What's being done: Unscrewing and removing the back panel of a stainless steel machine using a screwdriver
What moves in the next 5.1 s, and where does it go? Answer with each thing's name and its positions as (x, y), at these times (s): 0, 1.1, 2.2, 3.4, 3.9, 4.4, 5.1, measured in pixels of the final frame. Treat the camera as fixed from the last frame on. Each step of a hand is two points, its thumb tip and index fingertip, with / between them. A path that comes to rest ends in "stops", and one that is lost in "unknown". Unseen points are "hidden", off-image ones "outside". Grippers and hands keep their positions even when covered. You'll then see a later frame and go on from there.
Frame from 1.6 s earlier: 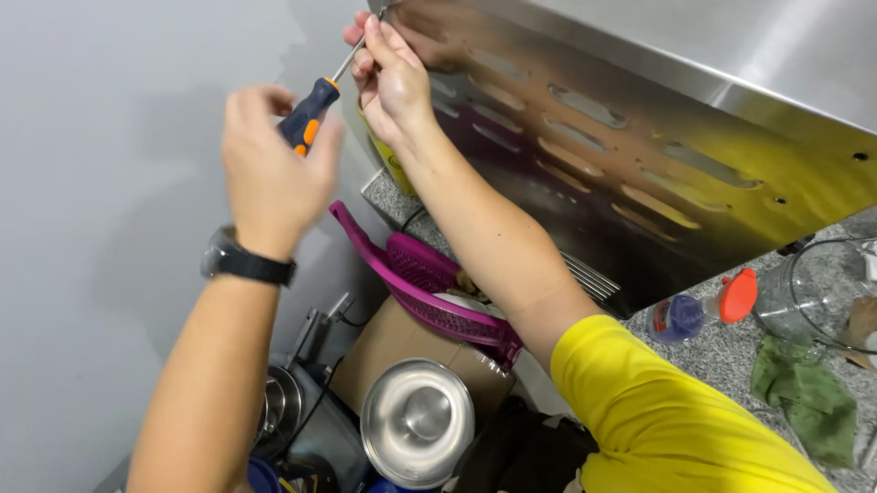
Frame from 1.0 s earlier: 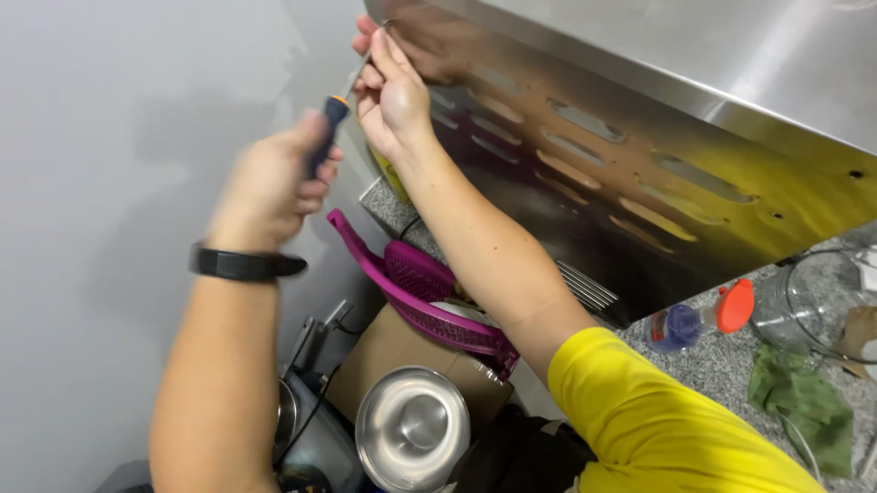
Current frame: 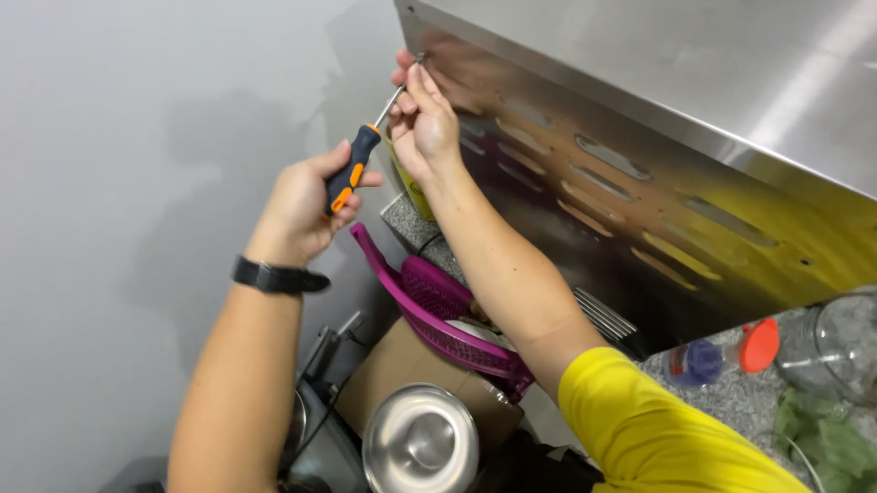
orange and navy screwdriver: (369, 133) (368, 124) (366, 120) (355, 115) (358, 121) (363, 122) (355, 123)
left hand: (352, 144)/(353, 160) (369, 158)/(337, 148) (371, 139)/(335, 154) (348, 139)/(323, 143) (371, 153)/(325, 133) (351, 123)/(342, 147) (367, 150)/(337, 141)
right hand: (414, 66)/(402, 49) (412, 62)/(403, 49) (403, 73)/(389, 61) (386, 66)/(386, 85) (401, 67)/(392, 68) (411, 60)/(399, 62) (415, 57)/(402, 58)

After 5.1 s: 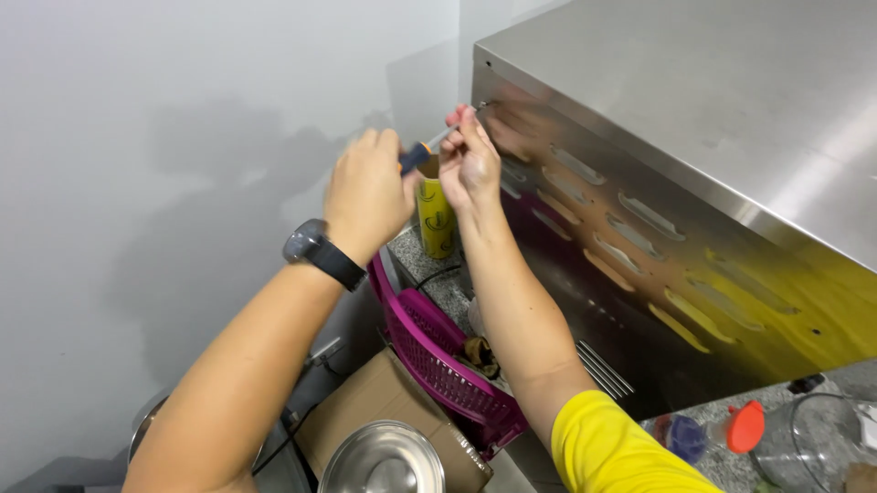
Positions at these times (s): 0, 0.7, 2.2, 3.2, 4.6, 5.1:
orange and navy screwdriver: (421, 151) (428, 145) (434, 149) (428, 157) (442, 132) (435, 132)
left hand: (425, 176)/(400, 162) (425, 152)/(405, 166) (445, 149)/(401, 190) (421, 153)/(407, 181) (436, 124)/(404, 149) (428, 130)/(403, 158)
right hand: (473, 109)/(462, 107) (479, 105)/(470, 103) (481, 107)/(477, 89) (484, 106)/(479, 97) (484, 101)/(482, 95) (476, 94)/(476, 101)

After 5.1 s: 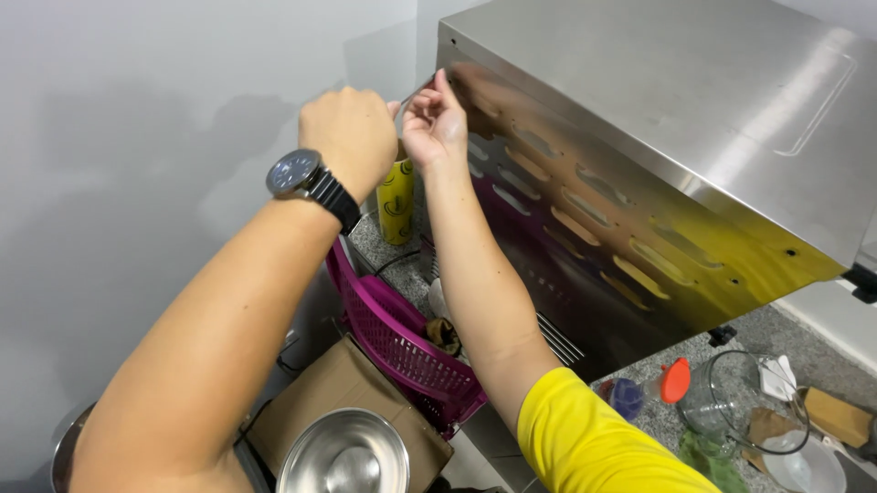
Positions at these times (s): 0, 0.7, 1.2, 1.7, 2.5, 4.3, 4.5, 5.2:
orange and navy screwdriver: (401, 107) (447, 405) outside outside outside outside (305, 414) (411, 363)
white cloth with brown patch: (444, 329) (444, 329) (444, 329) (444, 329) (407, 289) hidden hidden hidden
left hand: (395, 104)/(369, 132) (448, 391)/(428, 436) (520, 492)/outside outside outside outside (324, 403)/(309, 420) (437, 371)/(421, 355)
right hand: (439, 73)/(439, 80) (511, 452)/(508, 451) (619, 481)/(620, 482) (583, 456)/(583, 448) (418, 313)/(422, 294) (551, 480)/(528, 463) (533, 477)/(533, 458) (495, 470)/(509, 432)

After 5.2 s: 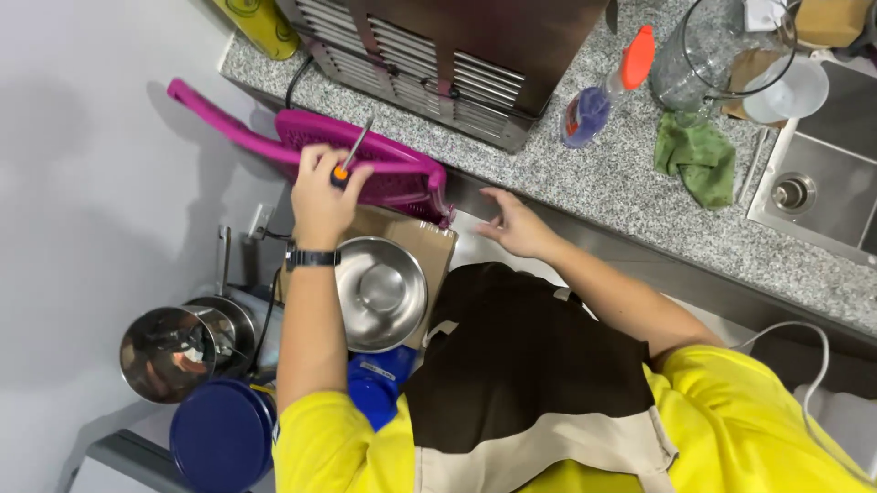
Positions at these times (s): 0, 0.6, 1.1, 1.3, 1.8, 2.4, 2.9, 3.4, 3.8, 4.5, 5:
orange and navy screwdriver: (341, 173) (288, 143) (278, 131) (322, 151) (428, 207) (357, 173) (450, 224) (528, 267) (507, 252) (342, 127) (253, 95)
magenta plastic folding chair: (336, 164) (342, 156) (351, 159) (382, 175) (427, 193) (365, 167) (399, 189) (446, 215) (446, 203) (378, 150) (327, 133)
left hand: (373, 168)/(348, 159) (313, 132)/(264, 91) (296, 138)/(289, 110) (342, 150)/(336, 128) (446, 199)/(445, 186) (367, 158)/(374, 142) (462, 203)/(465, 186) (537, 230)/(541, 230) (514, 218)/(530, 223) (365, 119)/(365, 104) (284, 89)/(264, 72)
right hand: (477, 230)/(481, 191) (409, 201)/(424, 168) (443, 197)/(440, 181) (471, 217)/(470, 207) (527, 236)/(537, 216) (486, 217)/(493, 195) (542, 237)/(556, 219) (583, 261)/(605, 245) (560, 264)/(570, 249) (481, 197)/(481, 192) (446, 197)/(453, 172)

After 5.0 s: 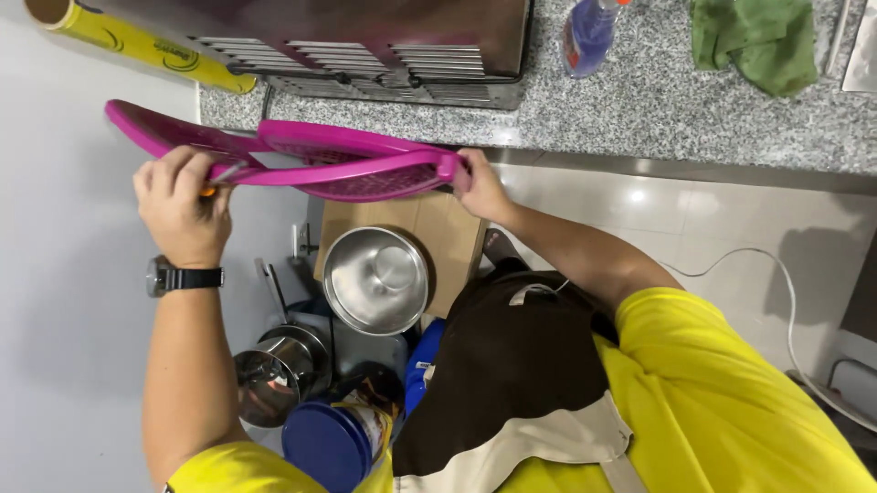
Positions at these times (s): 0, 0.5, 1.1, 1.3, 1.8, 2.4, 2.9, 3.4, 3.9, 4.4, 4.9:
orange and navy screwdriver: (210, 189) (184, 202) (295, 245) (289, 252) (301, 202) (469, 232) outside outside outside outside outside
magenta plastic folding chair: (315, 162) (306, 169) (356, 194) (353, 199) (371, 166) (536, 190) outside outside outside outside outside
left hand: (236, 170)/(212, 159) (189, 180)/(183, 167) (306, 236)/(300, 211) (303, 248)/(292, 224) (304, 184)/(303, 176) (478, 215)/(482, 202) outside outside outside outside outside
right hand: (454, 187)/(453, 158) (438, 195)/(441, 171) (472, 226)/(480, 189) (475, 215)/(475, 177) (503, 178)/(491, 158) (615, 193)/(615, 174) outside outside outside outside outside

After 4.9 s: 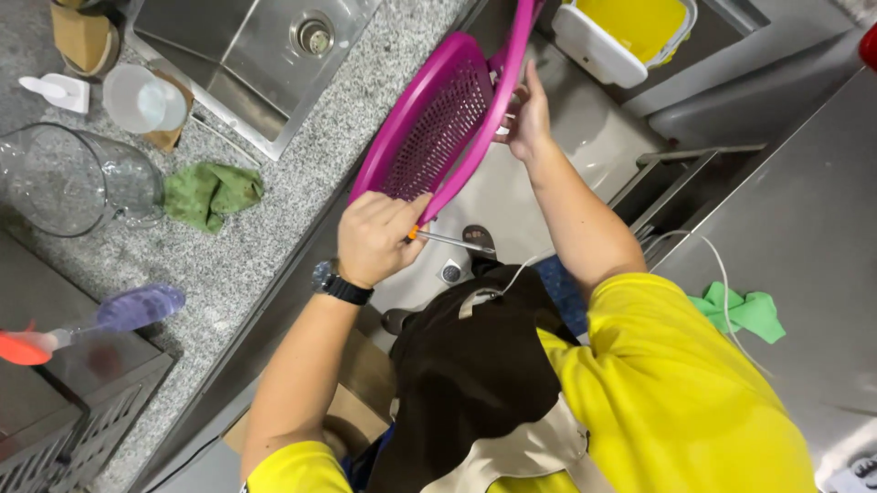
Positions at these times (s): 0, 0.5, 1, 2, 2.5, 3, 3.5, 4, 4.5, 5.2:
orange and navy screwdriver: (415, 233) (487, 125) (531, 106) (411, 49) (468, 74) outside (385, 102) (325, 377) (224, 474) (199, 421)
magenta plastic folding chair: (445, 120) (500, 38) (521, 18) (489, 34) (498, 4) outside (458, 178) stops
left hand: (427, 222)/(429, 201) (482, 117)/(492, 79) (540, 87)/(541, 59) (429, 52)/(420, 28) (480, 70)/(458, 65) outside (406, 81)/(397, 83) (305, 368)/(296, 370) (214, 481)/(219, 460) (204, 433)/(219, 420)
right hand: (531, 61)/(507, 96) outside (478, 54)/(469, 64) (501, 66)/(486, 64) (501, 47)/(485, 47) outside (515, 124)/(499, 124) (348, 372)/(320, 357) (191, 454)/(186, 444) (155, 407)/(157, 407)

